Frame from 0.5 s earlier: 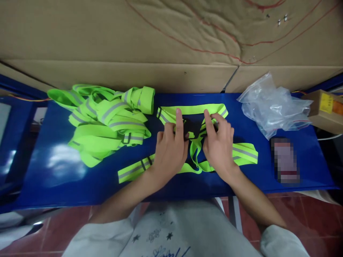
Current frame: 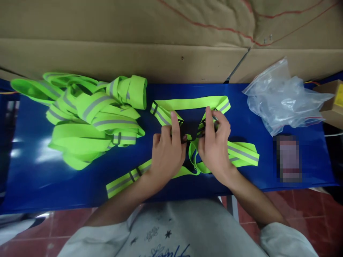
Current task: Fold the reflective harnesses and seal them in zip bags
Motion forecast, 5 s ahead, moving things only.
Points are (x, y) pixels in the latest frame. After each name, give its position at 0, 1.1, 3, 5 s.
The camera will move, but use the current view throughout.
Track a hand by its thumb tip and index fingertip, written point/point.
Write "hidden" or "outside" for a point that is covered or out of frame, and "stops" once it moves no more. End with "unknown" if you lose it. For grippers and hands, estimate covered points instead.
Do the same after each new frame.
neon green reflective harness: (192, 143) (187, 141) (197, 152) hidden
right hand: (206, 136)/(207, 107) (192, 146)/(193, 122) (239, 161)/(171, 132) unknown

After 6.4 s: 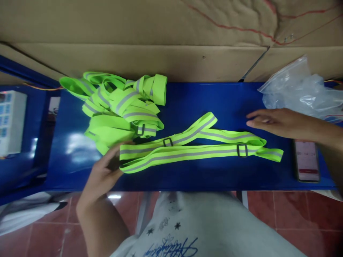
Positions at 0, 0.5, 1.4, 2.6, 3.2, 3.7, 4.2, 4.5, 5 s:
neon green reflective harness: (196, 146) (194, 147) (198, 150) (210, 153) (207, 150) (209, 149) (207, 148) (202, 149) (197, 148)
left hand: (134, 163)/(129, 144) (134, 162)/(125, 142) (134, 164)/(128, 142) (148, 152)/(138, 138) (149, 149)/(140, 135) (159, 152)/(157, 138) (165, 149)/(155, 141) (165, 149)/(150, 142) (150, 146)/(148, 138)
right hand: (247, 124)/(245, 121) (185, 137)/(187, 119) (160, 162)/(153, 141) (171, 170)/(162, 149) (192, 160)/(183, 143) (195, 158)/(185, 143) (197, 157)/(189, 143) (199, 158)/(189, 144) (202, 160)/(193, 143)

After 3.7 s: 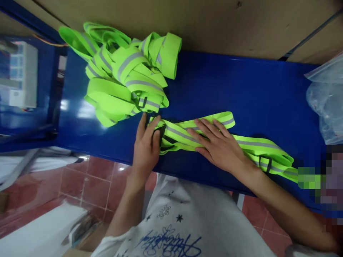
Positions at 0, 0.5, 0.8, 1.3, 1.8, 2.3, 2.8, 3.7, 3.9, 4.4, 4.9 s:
neon green reflective harness: (214, 141) (212, 140) (207, 140) (201, 137) (200, 137) (206, 138) (209, 133) (216, 134) (219, 138) (223, 142) (222, 140)
left hand: (158, 132)/(158, 116) (165, 131)/(156, 120) (165, 131)/(148, 120) (146, 124)/(146, 114) (149, 124)/(153, 118) (153, 127)/(158, 118) (155, 130)/(150, 114) (168, 133)/(172, 111) (186, 136)/(186, 113) (186, 138)/(177, 117) (192, 140)/(191, 122)
right hand: (196, 148)/(188, 129) (199, 147)/(193, 129) (201, 149)/(193, 130) (204, 151)/(197, 130) (222, 143)/(202, 130) (162, 162)/(166, 145) (169, 144)/(167, 121) (181, 144)/(179, 121) (184, 141)/(180, 123) (184, 142)/(184, 129) (183, 155)/(189, 127)

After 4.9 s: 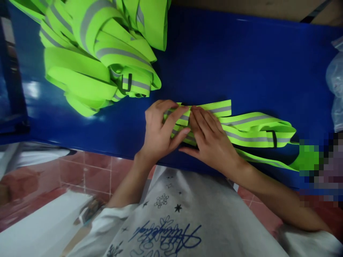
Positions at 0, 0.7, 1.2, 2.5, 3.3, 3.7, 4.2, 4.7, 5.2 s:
neon green reflective harness: (225, 128) (223, 130) (223, 133) (203, 128) (206, 129) (206, 138) (201, 135) (194, 128) (193, 127)
left hand: (190, 129)/(188, 108) (184, 123)/(160, 95) (191, 128)/(193, 100) (192, 137)/(174, 103) (193, 141)/(179, 102) (190, 153)/(187, 114) (192, 136)/(179, 107) (186, 121)/(161, 92) (195, 120)/(164, 89)
right hand: (180, 145)/(186, 114) (178, 143)/(182, 113) (185, 138)/(187, 114) (190, 140)/(196, 97) (213, 113)/(199, 106) (207, 116)/(195, 99) (196, 130)/(190, 110) (200, 132)/(192, 113) (212, 133)/(196, 113)

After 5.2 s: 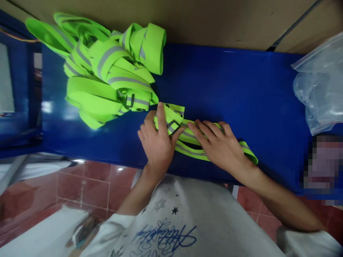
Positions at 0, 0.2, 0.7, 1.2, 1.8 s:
left hand: (187, 129)/(161, 105) (188, 129)/(163, 103) (179, 128)/(155, 105) (176, 131)/(150, 106) (171, 135)/(151, 106)
right hand: (203, 140)/(188, 123) (191, 136)/(188, 114) (177, 133)/(174, 110) (184, 110)/(181, 113) (189, 119)/(188, 122)

